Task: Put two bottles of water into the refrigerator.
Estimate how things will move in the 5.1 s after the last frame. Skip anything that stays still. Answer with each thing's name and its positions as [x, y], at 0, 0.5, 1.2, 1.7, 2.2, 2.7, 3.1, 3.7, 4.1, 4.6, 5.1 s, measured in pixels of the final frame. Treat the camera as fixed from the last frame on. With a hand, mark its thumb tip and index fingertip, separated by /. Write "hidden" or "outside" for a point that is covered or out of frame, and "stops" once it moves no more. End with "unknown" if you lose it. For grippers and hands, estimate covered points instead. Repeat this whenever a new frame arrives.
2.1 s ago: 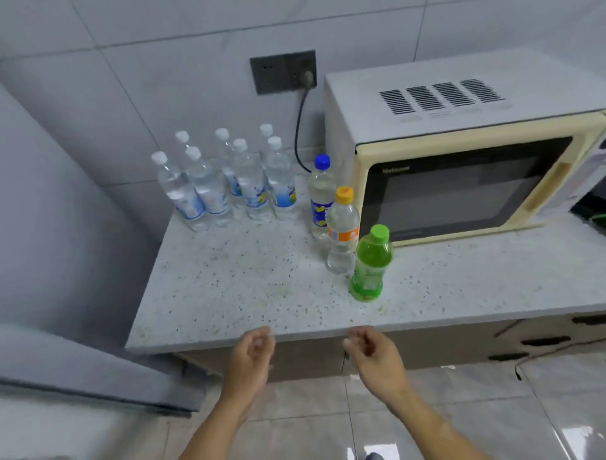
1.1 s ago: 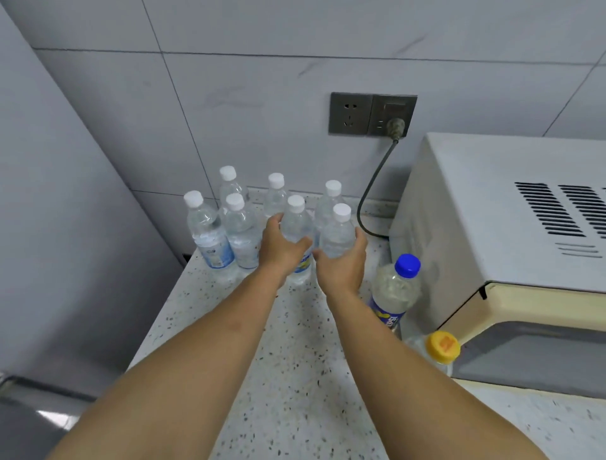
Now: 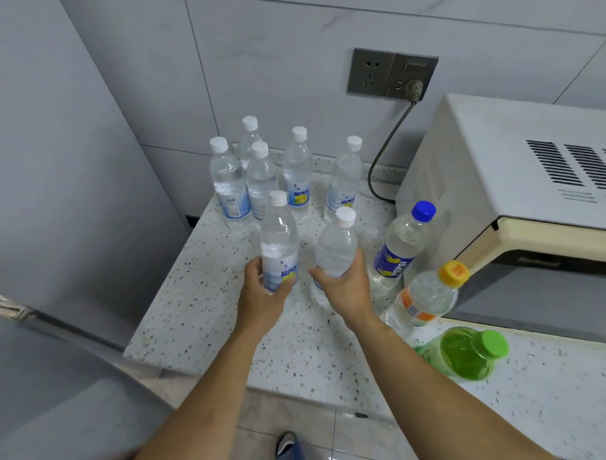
clear water bottle with blue and white label: [279, 247] [289, 358] outside outside outside outside outside outside outside outside outside
clear water bottle with blue and white label: [334, 256] [353, 325] outside outside outside outside outside outside outside outside outside
left hand: [293, 278]/[269, 260] [289, 381]/[294, 359] outside unknown
right hand: [309, 269]/[339, 248] [338, 335]/[358, 311] outside outside outside outside outside outside outside outside outside

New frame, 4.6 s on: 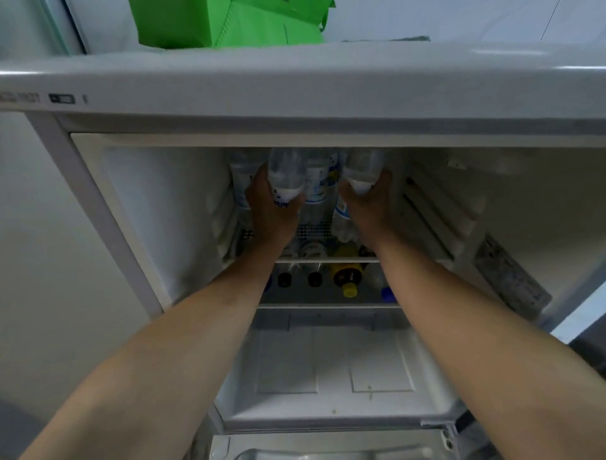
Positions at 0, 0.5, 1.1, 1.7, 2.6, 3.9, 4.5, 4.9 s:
clear water bottle with blue and white label: [357, 190] [349, 189] [344, 183] [341, 184] hidden hidden hidden hidden
left hand: [304, 191]/[281, 164] [291, 201]/[264, 177] [292, 207]/[261, 194] [296, 233]/[286, 226] outside outside outside outside
right hand: [342, 183]/[370, 168] [331, 200]/[357, 181] [327, 202]/[356, 187] [354, 228]/[355, 224] outside unknown

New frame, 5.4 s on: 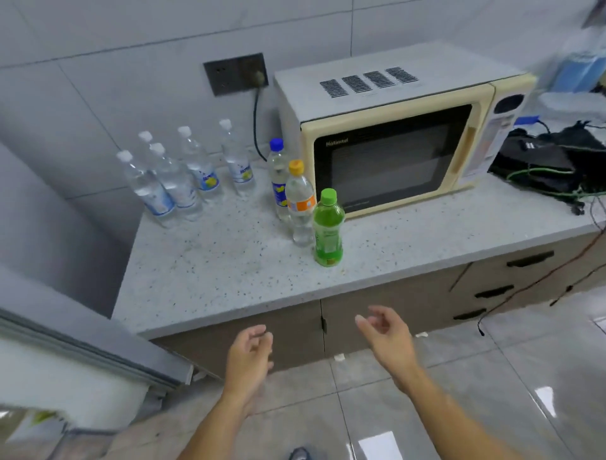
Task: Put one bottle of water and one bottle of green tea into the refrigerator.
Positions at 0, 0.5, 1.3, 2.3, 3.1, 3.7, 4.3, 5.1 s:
clear water bottle with pale blue label: [178, 184] [178, 184] [178, 184] [193, 234] [222, 315] outside outside outside
green tea bottle: [329, 230] [329, 227] [233, 203] [238, 202] [262, 247] [213, 431] outside outside
left hand: [267, 335]/[266, 328] [218, 286]/[215, 278] [183, 190]/[156, 194] [185, 189]/[176, 192] [201, 289]/[211, 296] outside outside outside
right hand: [358, 319]/[368, 310] [305, 230]/[332, 211] [215, 205]/[229, 185] [221, 209]/[234, 189] [246, 244]/[256, 233] [178, 430]/[196, 445] outside outside

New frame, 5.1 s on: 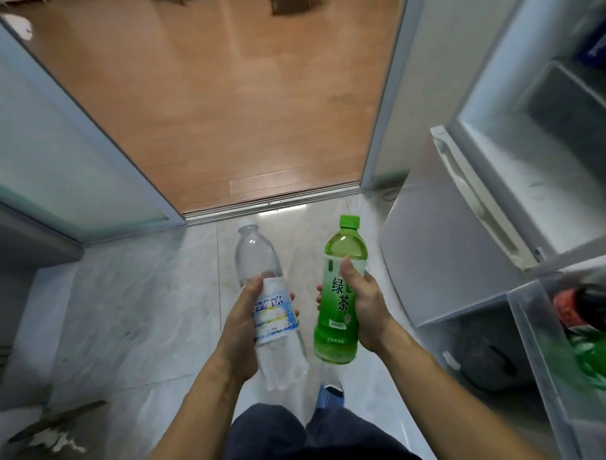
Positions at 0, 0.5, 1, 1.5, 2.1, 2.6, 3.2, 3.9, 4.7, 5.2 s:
clear water bottle with pale blue label: [271, 309] [330, 162] [462, 92] outside outside outside outside outside outside outside
green tea bottle: [341, 292] [383, 172] [507, 114] outside outside outside outside outside stops
left hand: [263, 282]/[285, 285] [334, 148]/[346, 166] [477, 73]/[474, 110] outside outside outside outside outside outside outside
right hand: [338, 261]/[324, 276] [390, 156]/[378, 176] [520, 104]/[518, 116] outside outside outside outside outside outside outside

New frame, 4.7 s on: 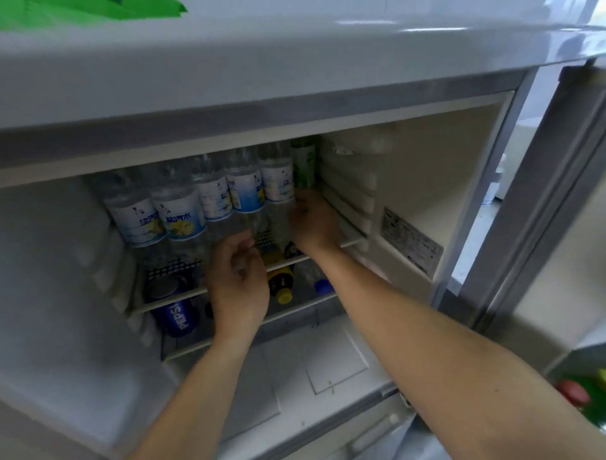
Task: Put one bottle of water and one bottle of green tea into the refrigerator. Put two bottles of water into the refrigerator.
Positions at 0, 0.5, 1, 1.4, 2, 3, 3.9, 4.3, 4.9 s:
left hand: [253, 253]/[255, 234] [392, 370]/[398, 355] outside outside outside outside outside outside/[603, 243] [490, 194]/[469, 205]
right hand: [288, 206]/[290, 200] [444, 393]/[447, 382] outside outside unknown

